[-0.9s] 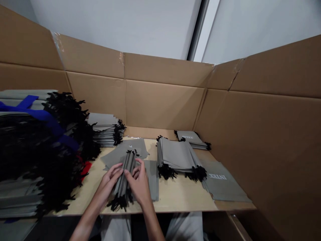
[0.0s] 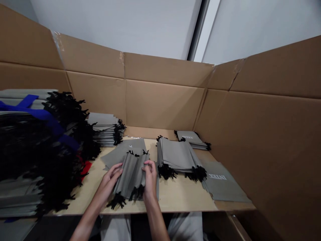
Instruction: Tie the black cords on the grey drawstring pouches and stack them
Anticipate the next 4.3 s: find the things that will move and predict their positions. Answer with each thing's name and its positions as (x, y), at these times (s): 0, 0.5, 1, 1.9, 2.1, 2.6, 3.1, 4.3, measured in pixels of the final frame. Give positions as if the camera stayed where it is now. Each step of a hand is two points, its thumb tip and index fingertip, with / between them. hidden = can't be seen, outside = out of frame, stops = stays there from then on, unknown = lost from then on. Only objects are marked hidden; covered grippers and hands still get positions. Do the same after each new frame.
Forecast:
right hand: (143, 167)/(142, 165) (141, 168)/(142, 161) (134, 170)/(140, 157) (139, 166)/(144, 157) (142, 162)/(141, 158) (143, 167)/(142, 160) (141, 167)/(140, 161) (129, 173)/(135, 165)

